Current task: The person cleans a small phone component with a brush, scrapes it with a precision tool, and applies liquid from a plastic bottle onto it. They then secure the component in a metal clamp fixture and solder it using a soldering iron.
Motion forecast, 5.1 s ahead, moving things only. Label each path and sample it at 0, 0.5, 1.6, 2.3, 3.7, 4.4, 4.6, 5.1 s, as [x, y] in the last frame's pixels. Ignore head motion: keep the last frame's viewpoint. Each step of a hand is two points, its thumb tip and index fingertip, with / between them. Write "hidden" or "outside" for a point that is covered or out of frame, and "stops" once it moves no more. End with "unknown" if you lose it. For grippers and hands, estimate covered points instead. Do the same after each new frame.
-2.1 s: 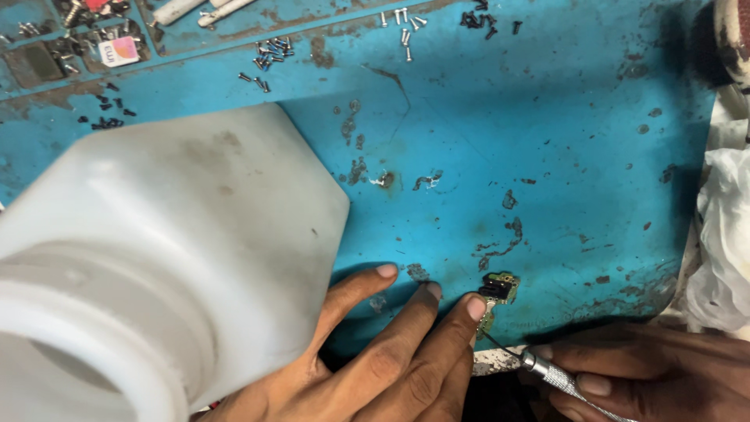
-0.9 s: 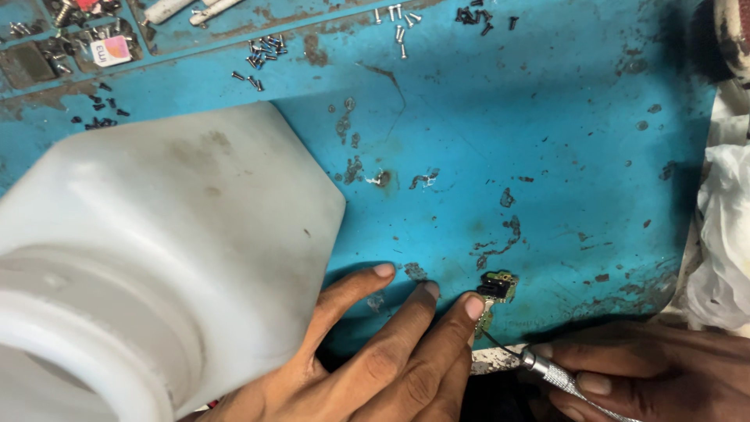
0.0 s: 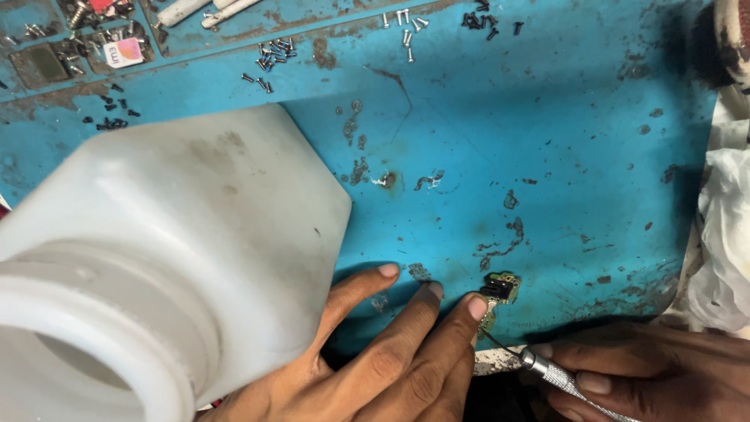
left hand: [417, 346]/[446, 324] [422, 348]/[448, 323] [427, 348]/[442, 329] [431, 345]/[445, 328] [429, 351]/[450, 332] stops
right hand: [597, 380]/[565, 373] [589, 381]/[557, 373] [591, 378]/[559, 363] [578, 381]/[550, 388] [568, 379]/[542, 375] [566, 378]/[547, 387] [570, 379]/[536, 383] [567, 383]/[532, 376]

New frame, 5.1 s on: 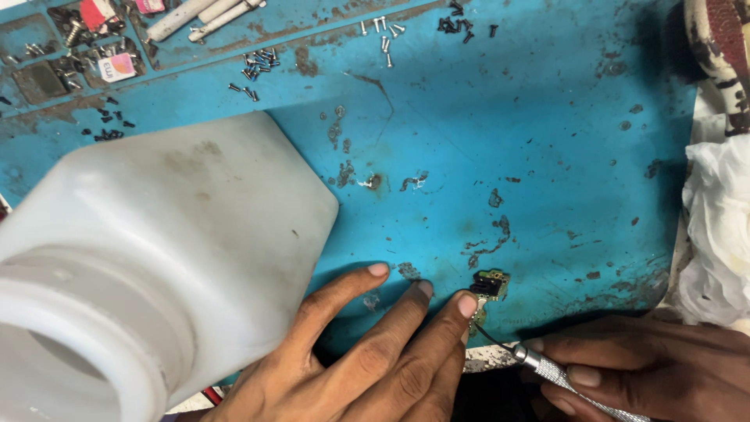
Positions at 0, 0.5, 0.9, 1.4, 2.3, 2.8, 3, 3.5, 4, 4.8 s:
small green circuit board: [484, 297] [483, 297] [477, 297] [464, 300] [462, 299] [463, 298] stops
silver precision knife: [557, 374] [554, 376] [544, 380] [537, 382] [539, 380] [541, 379] [543, 379] [546, 378] [545, 378] [625, 337]
left hand: [427, 350]/[447, 328] [431, 346]/[445, 332] [425, 346]/[436, 333] [432, 344]/[431, 336] [428, 344]/[429, 333] [428, 350]/[429, 337] [430, 349]/[432, 338] [428, 353]/[430, 337] [429, 349]/[427, 340] [428, 338]/[441, 318]
right hand: [571, 379]/[536, 373] [576, 379]/[552, 378] [562, 391]/[540, 351] [520, 384]/[552, 363] [511, 380]/[554, 360] [521, 383]/[558, 362] [519, 386]/[557, 363] [515, 379]/[554, 355] [520, 387]/[558, 359] [582, 375]/[602, 341]

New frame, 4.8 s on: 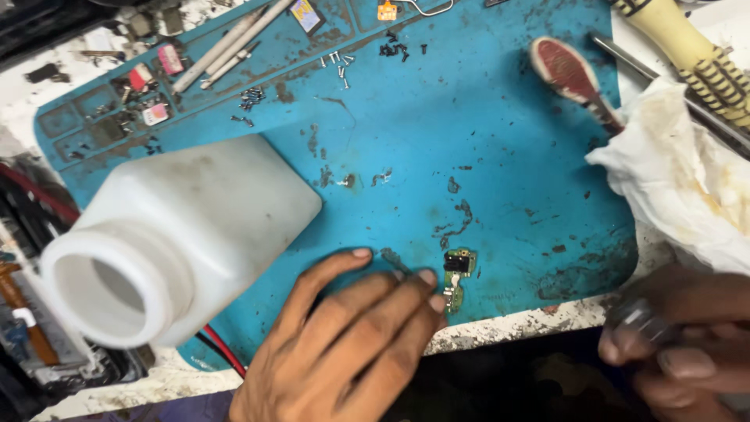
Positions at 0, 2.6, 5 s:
silver precision knife: [642, 321] hidden outside
left hand: [425, 321]/[432, 299] [340, 322]/[336, 317] outside
right hand: [603, 364]/[615, 325] [530, 86]/[523, 51] unknown

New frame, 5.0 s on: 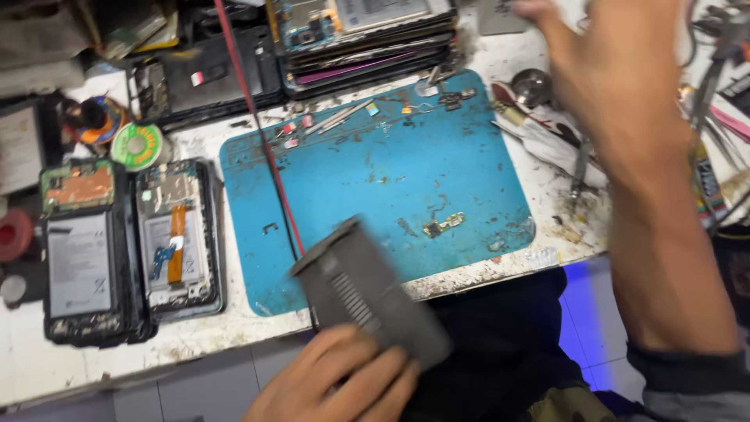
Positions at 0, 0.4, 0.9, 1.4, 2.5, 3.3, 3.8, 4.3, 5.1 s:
small green circuit board: [443, 225] [448, 226] [522, 218] [483, 245] [441, 266] [444, 271] [445, 269] [447, 270] [440, 274]
dark metal clamp fixture: [366, 302] [393, 253] [429, 225] [420, 220] [429, 217] stops
left hand: [392, 372]/[407, 348] [422, 322]/[434, 299] [429, 199]/[408, 186] [417, 164]/[397, 170] [429, 287]/[421, 252] [433, 292]/[422, 260] [437, 290]/[428, 258] [434, 294]/[429, 258] [432, 304]/[416, 251]
right hand: [523, 6]/outside [460, 240]/[460, 217] [535, 237]/[547, 211] [510, 256]/[504, 236] [464, 298]/[467, 233] [477, 296]/[478, 251] [474, 292]/[475, 250] [489, 287]/[478, 249] [462, 284]/[473, 244]

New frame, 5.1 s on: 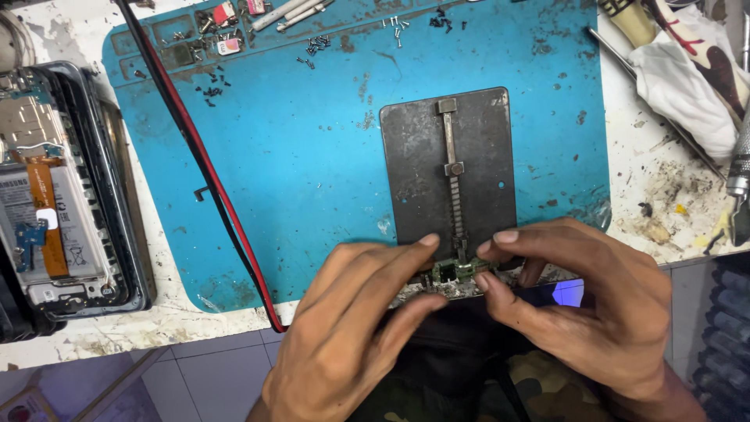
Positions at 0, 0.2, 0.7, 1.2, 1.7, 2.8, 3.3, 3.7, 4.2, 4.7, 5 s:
left hand: [439, 305]/[426, 237] [423, 298]/[411, 250] [420, 292]/[409, 266] [411, 298]/[406, 270] [421, 300]/[420, 271] [451, 309]/[432, 245] [440, 288]/[439, 244] [439, 295]/[438, 249] stops
right hand: [483, 279]/[508, 230] [482, 279]/[514, 231] [485, 278]/[527, 254] [478, 280]/[525, 259] [483, 281]/[536, 253] [484, 279]/[521, 243] [482, 278]/[515, 238] [507, 287]/[532, 235] [493, 283]/[529, 248] [482, 309]/[516, 238] [468, 301]/[486, 227]

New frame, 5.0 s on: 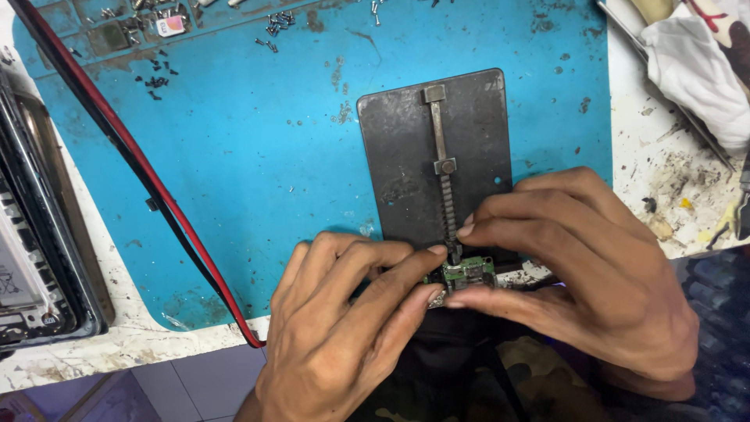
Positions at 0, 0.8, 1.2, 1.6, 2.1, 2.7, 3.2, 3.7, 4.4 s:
right hand: [461, 302]/[479, 224] [478, 304]/[494, 241] [450, 306]/[468, 230] [459, 305]/[472, 247] [460, 305]/[469, 249] [511, 297]/[521, 247] [470, 304]/[481, 245] [478, 304]/[484, 251] [459, 305]/[475, 247]

